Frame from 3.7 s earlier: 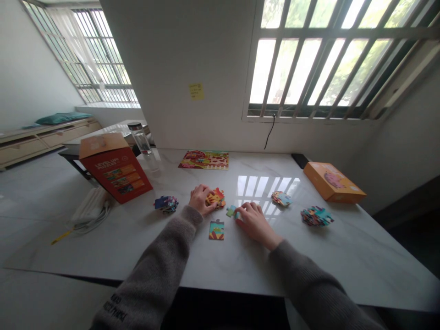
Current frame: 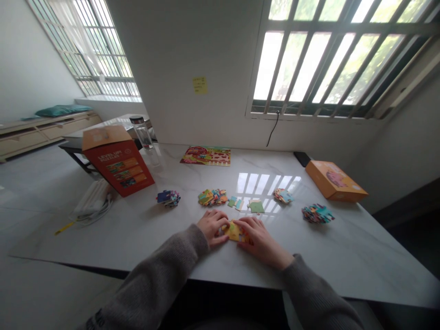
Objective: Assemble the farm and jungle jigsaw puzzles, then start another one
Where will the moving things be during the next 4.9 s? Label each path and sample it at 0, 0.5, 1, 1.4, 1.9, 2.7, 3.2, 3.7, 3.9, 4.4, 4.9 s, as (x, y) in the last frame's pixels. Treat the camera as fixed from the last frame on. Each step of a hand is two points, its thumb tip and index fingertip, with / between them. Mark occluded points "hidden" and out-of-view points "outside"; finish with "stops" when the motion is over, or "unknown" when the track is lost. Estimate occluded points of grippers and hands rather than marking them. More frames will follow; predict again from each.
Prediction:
teal puzzle piece with orange plant: (212, 226) (211, 226) (211, 226) (211, 226) (205, 225) (196, 222) stops
red and yellow puzzle piece with spiky plant: (245, 238) (253, 234) (261, 230) hidden hidden (268, 232) stops
green and yellow puzzle piece: (205, 196) (204, 199) (209, 202) (238, 231) (245, 231) (220, 234) (223, 233) (228, 234) stops
left hand: (228, 239)/(229, 228) (208, 203)/(208, 199) (212, 209)/(213, 202) (236, 240)/(238, 229) (231, 237)/(231, 226) (218, 243)/(219, 232) (219, 239)/(222, 230) (222, 242)/(227, 237) (221, 242)/(227, 239) (224, 242)/(229, 240) (226, 242)/(230, 241)
right hand: (241, 243)/(233, 224) (256, 233)/(250, 218) (258, 226)/(252, 215) (245, 239)/(241, 228) (252, 239)/(248, 228) (225, 245)/(226, 234) (243, 243)/(237, 237) stops

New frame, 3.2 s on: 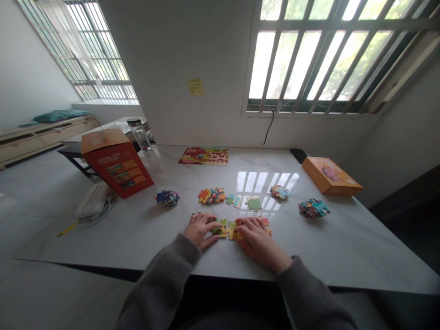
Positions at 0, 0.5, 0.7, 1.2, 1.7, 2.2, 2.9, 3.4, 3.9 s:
red and yellow puzzle piece with spiky plant: (264, 226) (264, 226) (264, 226) (264, 226) (264, 226) (264, 226) (260, 225) (265, 229) (277, 215)
orange corner puzzle piece: (205, 194) (205, 194) (205, 194) (205, 194) (205, 194) (204, 195) (234, 214) (248, 224) (267, 237)
left hand: (217, 236)/(220, 227) (220, 239)/(225, 234) (220, 239)/(225, 235) (222, 239)/(228, 237) (224, 239)/(229, 238) (207, 201)/(204, 192) (232, 224)/(232, 211) (245, 237)/(244, 225) (264, 251)/(262, 235)
right hand: (241, 239)/(235, 234) (241, 240)/(235, 236) (242, 240)/(236, 237) (242, 240)/(236, 237) (242, 240)/(235, 237) (241, 240)/(234, 233) (257, 222)/(250, 213) (270, 235)/(264, 220) (279, 218)/(278, 213)

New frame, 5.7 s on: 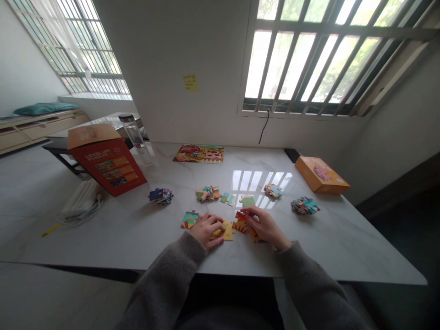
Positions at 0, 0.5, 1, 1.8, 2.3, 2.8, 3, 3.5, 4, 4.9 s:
red and yellow puzzle piece with spiky plant: (241, 223) (240, 232) (240, 233) (240, 232) (240, 232) (240, 232) (240, 232) (240, 232) (240, 232) (243, 238)
green and yellow puzzle piece: (205, 226) (205, 226) (205, 226) (205, 226) (205, 226) (205, 226) (205, 226) (205, 226) (213, 231) (214, 237)
orange corner puzzle piece: (258, 236) (259, 234) (259, 233) (256, 232) (255, 231) (254, 228) (254, 228) (254, 228) (255, 229) (260, 236)
left hand: (221, 239)/(223, 232) (221, 239)/(223, 232) (231, 241)/(235, 229) (236, 241)/(237, 235) (236, 239)/(239, 235) (230, 240)/(239, 236) (227, 243)/(237, 237) (226, 245)/(237, 237) (206, 236)/(211, 234) (206, 240)/(209, 235)
right hand: (246, 215)/(241, 213) (244, 221)/(238, 219) (264, 242)/(256, 231) (262, 241)/(252, 231) (259, 242)/(244, 232) (249, 246)/(239, 235) (247, 249)/(238, 237) (245, 254)/(237, 236) (245, 257)/(237, 237) (254, 261)/(245, 247)

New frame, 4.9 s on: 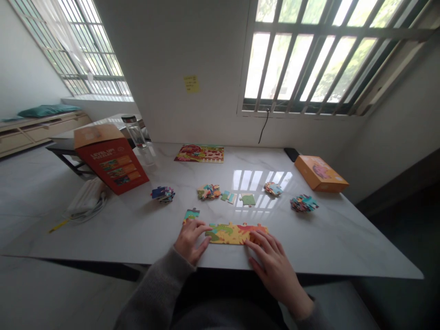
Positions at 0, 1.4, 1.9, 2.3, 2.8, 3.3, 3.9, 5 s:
left hand: (207, 235)/(210, 231) (188, 231)/(194, 222) (190, 222)/(192, 217) (187, 216)/(191, 211) (204, 200)/(204, 192) (200, 196)/(199, 191) (201, 192)/(200, 186) (202, 196)/(200, 193)
right hand: (254, 256)/(245, 242) (258, 208)/(249, 202) (254, 202)/(250, 197) (258, 199)/(254, 193) (259, 200)/(253, 194) (259, 200)/(253, 194) (256, 200)/(250, 197) (217, 196)/(216, 191)

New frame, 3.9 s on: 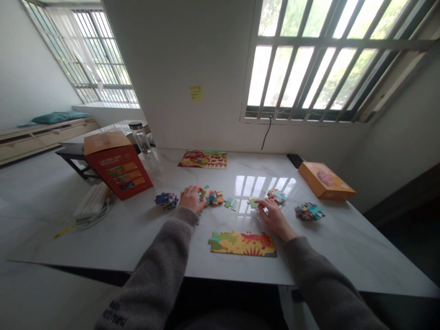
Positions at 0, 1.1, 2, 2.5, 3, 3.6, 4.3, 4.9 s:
orange and blue puzzle piece: (214, 197) (214, 196) (233, 195) (231, 202) (219, 215) stops
green and cream patterned puzzle piece: hidden hidden (206, 199) (207, 199) (209, 197) (228, 199) (230, 203) (243, 201)
left hand: (204, 199)/(203, 192) (205, 202)/(203, 199) (207, 204)/(208, 196) (209, 203)/(209, 196) (211, 203)/(211, 195) (220, 210)/(222, 203) (222, 214)/(224, 204) (235, 207)/(239, 196)
right hand: (260, 207)/(253, 204) (220, 203)/(219, 198) (236, 203)/(233, 189) (234, 211)/(231, 196) (221, 221)/(222, 213) (234, 202)/(230, 194) (258, 202)/(253, 202) (249, 201)/(245, 195)

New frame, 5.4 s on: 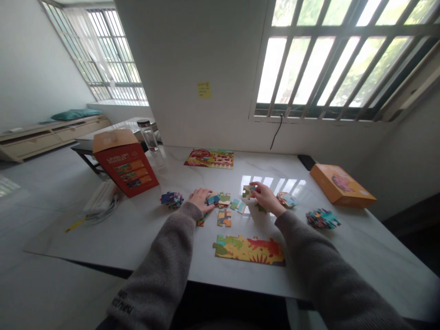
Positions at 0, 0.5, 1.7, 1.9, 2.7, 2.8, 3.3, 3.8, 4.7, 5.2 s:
green puzzle piece: (261, 207) (261, 207) (261, 207) (261, 207) (261, 207) (261, 207) (260, 206) (247, 199) (245, 205) (245, 207)
blue puzzle piece: (213, 199) (214, 194) hidden hidden (193, 197) stops
teal and green puzzle piece: hidden hidden hidden hidden hidden (218, 198) (219, 198) (232, 200) (221, 198) (218, 196)
left hand: (212, 204)/(211, 193) (212, 200)/(213, 189) (212, 204)/(215, 193) (213, 205)/(213, 197) (218, 202)/(219, 191) (222, 204)/(223, 194) (225, 203)/(222, 197) (230, 208)/(226, 204) (219, 203)/(216, 198) (241, 207)/(241, 196)
right hand: (252, 191)/(249, 186) (249, 191)/(246, 185) (253, 200)/(248, 197) (260, 201)/(255, 198) (260, 204)/(254, 201) (260, 204)/(254, 201) (258, 204)/(253, 200) (250, 201)/(247, 196) (248, 203)/(248, 203) (251, 208)/(254, 212)

